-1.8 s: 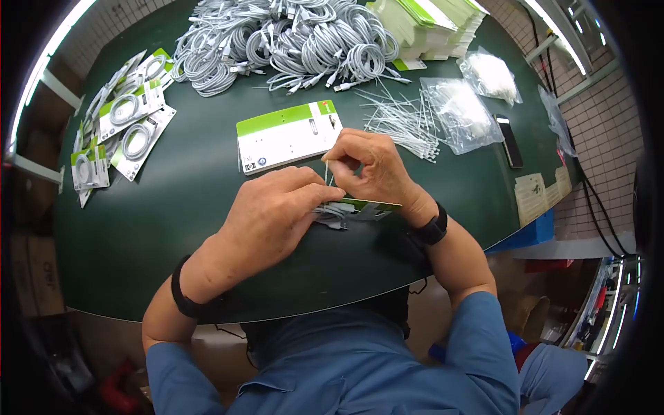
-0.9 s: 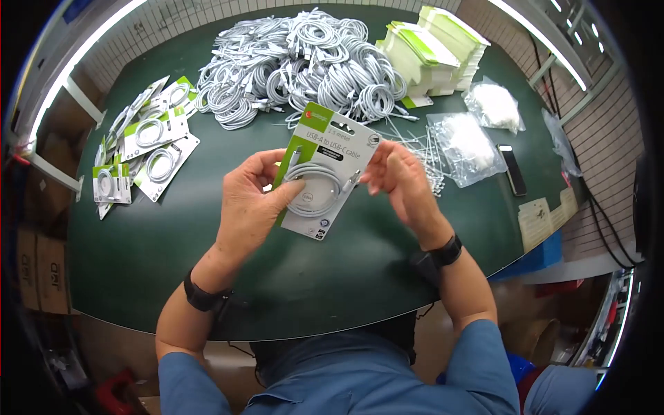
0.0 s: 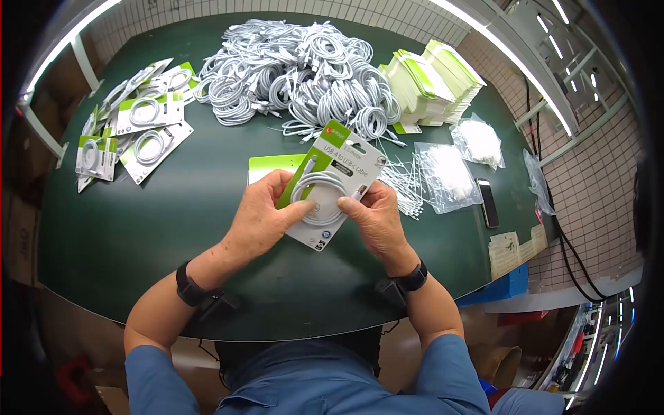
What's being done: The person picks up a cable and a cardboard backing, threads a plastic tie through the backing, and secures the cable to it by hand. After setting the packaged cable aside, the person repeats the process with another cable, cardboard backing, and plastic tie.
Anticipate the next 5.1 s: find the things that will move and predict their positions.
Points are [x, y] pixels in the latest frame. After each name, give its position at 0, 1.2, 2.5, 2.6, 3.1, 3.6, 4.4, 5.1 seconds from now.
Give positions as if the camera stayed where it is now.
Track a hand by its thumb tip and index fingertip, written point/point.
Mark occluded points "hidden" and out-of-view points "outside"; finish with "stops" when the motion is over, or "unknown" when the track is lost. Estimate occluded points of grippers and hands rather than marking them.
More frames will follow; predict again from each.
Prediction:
green and white cardboard backing: [330, 185] [323, 195] [312, 200] [314, 202] [311, 183] stops
left hand: [308, 201]/[306, 185] [310, 207]/[312, 186] [305, 194]/[307, 182] [304, 194]/[307, 183] [295, 182]/[294, 165] [296, 188]/[295, 166] [308, 200]/[312, 180] [304, 196]/[309, 178]
right hand: [336, 200]/[334, 176] [339, 203]/[346, 180] [327, 216]/[331, 176] [327, 218]/[330, 178] [391, 198]/[393, 191] [393, 196]/[395, 195] [391, 184]/[394, 176] [385, 200]/[390, 198]

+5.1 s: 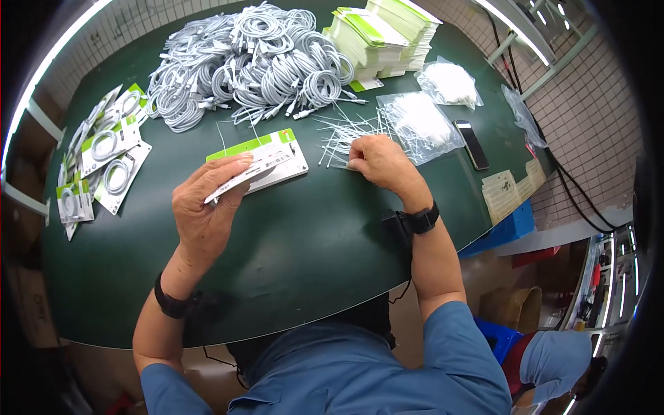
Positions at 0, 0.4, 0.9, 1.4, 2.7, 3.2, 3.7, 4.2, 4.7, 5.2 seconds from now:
green and white cardboard backing: [251, 171] [259, 168] [256, 174] [253, 173] [248, 174] [250, 176] [260, 205] [284, 211] [274, 216] [271, 213]
coiled white USB cable: hidden hidden hidden hidden hidden hidden hidden [285, 229] [274, 217] [270, 214]
white plastic zip tie: [255, 133] [259, 127] hidden hidden [269, 149] [272, 148] [275, 167] hidden hidden hidden
white plastic zip tie: hidden [360, 142] [323, 158] [314, 161] [308, 202] [304, 200] [304, 211] [289, 172] [267, 218] [282, 202]
left hand: [247, 182]/[247, 162] [256, 187]/[253, 165] [262, 193]/[250, 181] [263, 196]/[247, 188] [264, 201]/[247, 198] [265, 203]/[250, 199] [273, 226]/[264, 225] [273, 212]/[276, 206] [247, 179]/[262, 170] [263, 191]/[267, 174]
right hand: [352, 163]/[358, 160] [356, 149]/[356, 145] [326, 156]/[315, 152] [314, 163]/[307, 153] [296, 206]/[301, 195] [293, 207]/[296, 195] [300, 221]/[300, 213] [313, 193]/[312, 176] [287, 208]/[269, 210] [285, 193]/[280, 193]

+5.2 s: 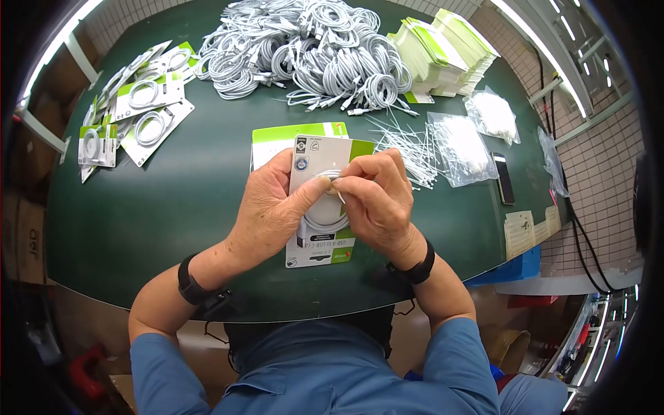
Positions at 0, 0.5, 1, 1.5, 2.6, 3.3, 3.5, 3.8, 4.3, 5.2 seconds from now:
coiled white USB cable: [325, 202] [325, 198] [328, 196] [328, 198] hidden [331, 205] [330, 205] [329, 206] [329, 207] [339, 214]
white plastic zip tie: [338, 193] [345, 207] [347, 212] [343, 209] [345, 183] [340, 187] [340, 186] [336, 185] [334, 185] [343, 197]
right hand: [341, 185]/[341, 183] [338, 203]/[347, 202] [337, 214]/[351, 213] [335, 214]/[349, 212] [349, 194]/[343, 187] [347, 193]/[345, 187] [348, 193]/[345, 187] [346, 192]/[341, 189] [348, 184]/[341, 177] [387, 152]/[387, 140]

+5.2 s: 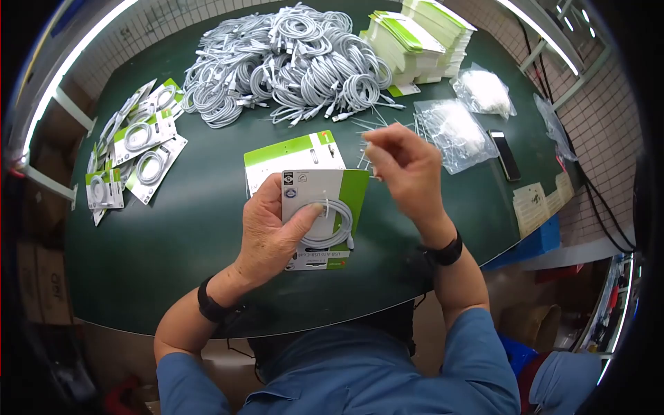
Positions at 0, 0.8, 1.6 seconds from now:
green and white cardboard backing: [322, 218] [339, 228] [326, 232]
coiled white USB cable: [326, 223] [342, 236] [323, 240]
white plastic zip tie: [327, 206] [346, 222] [332, 189]
left hand: [319, 206]/[312, 178] [335, 226]/[328, 198] [328, 223]/[319, 201]
right hand: [365, 154]/[364, 142] [345, 192]/[337, 197] [330, 171]/[332, 173]

